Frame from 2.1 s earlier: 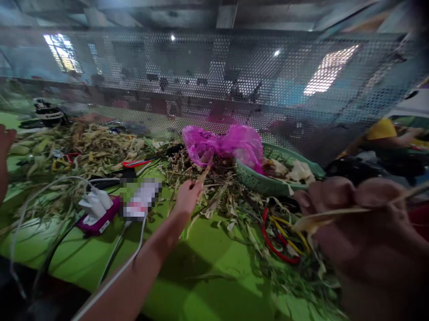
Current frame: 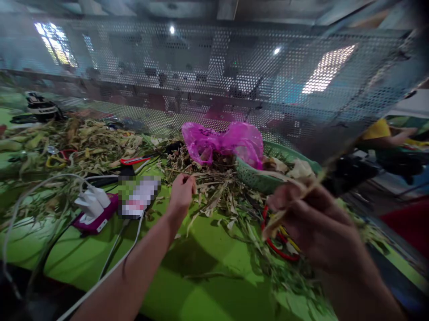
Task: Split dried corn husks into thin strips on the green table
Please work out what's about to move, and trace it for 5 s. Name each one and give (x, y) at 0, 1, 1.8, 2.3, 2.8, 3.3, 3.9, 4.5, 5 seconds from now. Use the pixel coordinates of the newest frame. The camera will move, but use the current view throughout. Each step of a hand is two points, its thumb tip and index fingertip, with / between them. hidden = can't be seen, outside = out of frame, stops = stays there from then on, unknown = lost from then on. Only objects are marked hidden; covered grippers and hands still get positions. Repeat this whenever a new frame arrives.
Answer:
bunch of tan corn husk strips: (193, 185) (244, 193) (200, 170) (208, 176) (212, 179) (220, 180) (231, 193) (204, 171) (199, 167)
left hand: (195, 178)/(194, 183) (234, 207)/(234, 208) (209, 180)/(204, 184) (208, 188)/(206, 190) (221, 190)/(219, 196) (230, 197)/(227, 197) (241, 212)/(238, 211) (206, 182)/(207, 186) (201, 178)/(202, 178)
right hand: (295, 199)/(296, 196) (237, 196)/(239, 190) (226, 207)/(217, 204) (227, 209)/(219, 208) (236, 204)/(232, 202) (231, 201)/(231, 199) (238, 198)/(236, 196) (223, 217)/(216, 216) (271, 182)/(269, 183)

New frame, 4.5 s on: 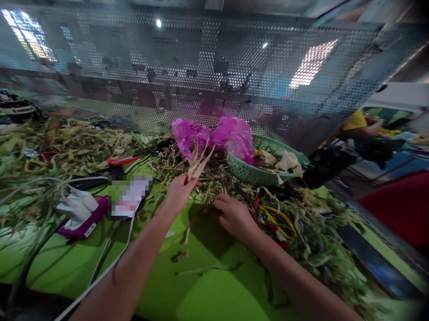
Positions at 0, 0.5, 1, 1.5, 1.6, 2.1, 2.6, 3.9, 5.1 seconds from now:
bunch of tan corn husk strips: (195, 168) (190, 163) (200, 170) (203, 175) (196, 173) (196, 169) (204, 172) (189, 167) (197, 170)
pale yellow corn husk: hidden (242, 177) (266, 169) (268, 171) (260, 169) (210, 193) (261, 174) (210, 160) hidden
left hand: (197, 178)/(199, 182) (192, 174)/(194, 174) (206, 184)/(205, 182) (215, 193)/(210, 190) (210, 190)/(206, 187) (208, 183)/(206, 190) (218, 187)/(215, 185) (200, 178)/(199, 181) (205, 184)/(203, 187)
right hand: (215, 211)/(209, 211) (259, 175)/(258, 175) (286, 174)/(288, 171) (280, 178)/(281, 174) (263, 179)/(265, 176) (225, 198)/(217, 187) (241, 181)/(234, 183) (226, 194)/(217, 181) (231, 191)/(228, 191)

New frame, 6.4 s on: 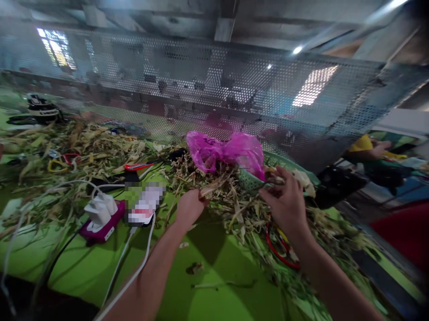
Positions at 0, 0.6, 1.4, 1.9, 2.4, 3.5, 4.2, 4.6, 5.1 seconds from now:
bunch of tan corn husk strips: (212, 187) (211, 182) (223, 185) (223, 184) (217, 182) (242, 212) (223, 192) (201, 177) (200, 181)
left hand: (206, 199)/(201, 201) (214, 200)/(218, 193) (218, 203)/(224, 196) (231, 201)/(232, 199) (223, 196)/(222, 197) (244, 236)/(244, 231) (230, 208)/(231, 206) (206, 191)/(207, 189) (202, 192)/(197, 187)
right hand: (261, 187)/(272, 165) (221, 184)/(222, 187) (222, 187)/(223, 192) (229, 173)/(228, 179) unknown

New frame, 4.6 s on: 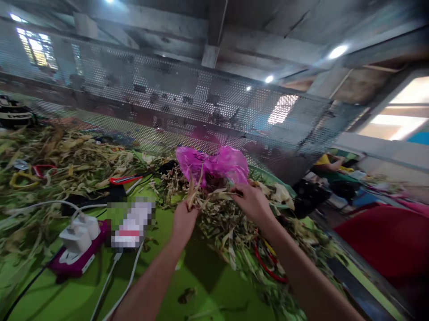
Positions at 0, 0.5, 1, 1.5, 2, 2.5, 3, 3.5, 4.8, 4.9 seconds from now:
bunch of tan corn husk strips: (192, 192) (191, 195) hidden hidden hidden hidden (195, 207) stops
broad pale green corn husk: hidden (234, 204) (225, 224) (217, 202) (220, 205) (222, 205) (220, 208) (299, 199) (229, 208) (233, 210)
left hand: (198, 206)/(198, 204) (193, 207)/(188, 201) (207, 208)/(208, 203) (211, 212)/(212, 218) (218, 219)/(215, 212) (215, 217)/(214, 218) (208, 212)/(203, 214) (204, 210)/(201, 213) (228, 223)/(225, 219) (225, 227)/(225, 222)
right hand: (233, 194)/(229, 193) (249, 200)/(246, 200) (238, 215)/(235, 214) (235, 206)/(237, 196) (222, 216)/(225, 219) (220, 218)/(215, 210) (231, 219)/(228, 217) (326, 204)/(323, 200) (224, 217)/(226, 210) (226, 215)/(227, 213)

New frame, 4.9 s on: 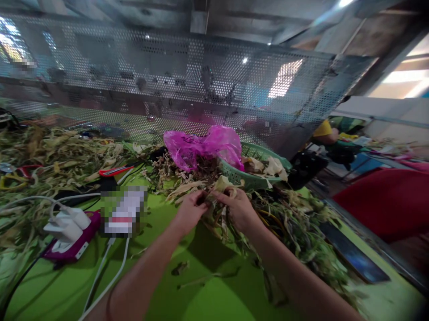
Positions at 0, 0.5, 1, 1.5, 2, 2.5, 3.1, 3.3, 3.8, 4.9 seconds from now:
broad pale green corn husk: (221, 186) (223, 192) (192, 172) (191, 171) (191, 170) (192, 171) (192, 171) (191, 171) (191, 169) (178, 172)
narrow pale corn husk: hidden hidden hidden hidden hidden hidden hidden hidden (230, 177) (198, 166)
left hand: (214, 203)/(214, 199) (217, 204)/(216, 207) (194, 185)/(196, 190) (192, 185)/(195, 189) (192, 184)/(195, 189) (193, 185)/(196, 189) (194, 185)/(195, 190) (193, 185)/(195, 190) (195, 182)/(196, 189) (187, 178)/(191, 186)
right hand: (213, 192)/(215, 190) (226, 183)/(230, 189) (244, 218)/(240, 220) (244, 224)/(228, 225) (230, 211)/(226, 212) (237, 189)/(229, 183) (244, 194)/(238, 189) (249, 201)/(240, 197) (246, 183)/(243, 179) (224, 187)/(221, 178)

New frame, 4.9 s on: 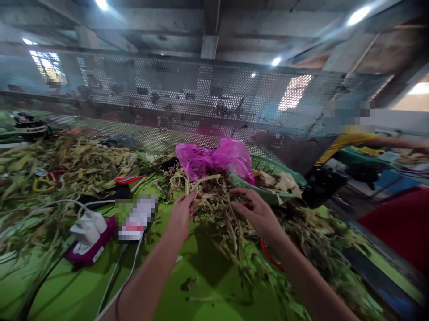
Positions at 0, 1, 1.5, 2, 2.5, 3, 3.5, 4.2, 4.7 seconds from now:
broad pale green corn husk: (190, 185) (218, 195) (220, 197) (223, 200) (224, 200) (200, 183) (178, 178) (166, 179) (166, 180)
narrow pale corn husk: (209, 179) (248, 201) (236, 210) (234, 204) (238, 205) (232, 189) hidden hidden hidden
left hand: (198, 191)/(201, 199) (228, 208)/(226, 214) unknown
right hand: (235, 202)/(232, 193) (230, 204)/(229, 203) (221, 213)/(224, 212) (239, 197)/(241, 202) (250, 195)/(252, 197) (266, 188)/(265, 189) (225, 226)/(215, 215) (239, 201)/(232, 200) (220, 207)/(222, 210)

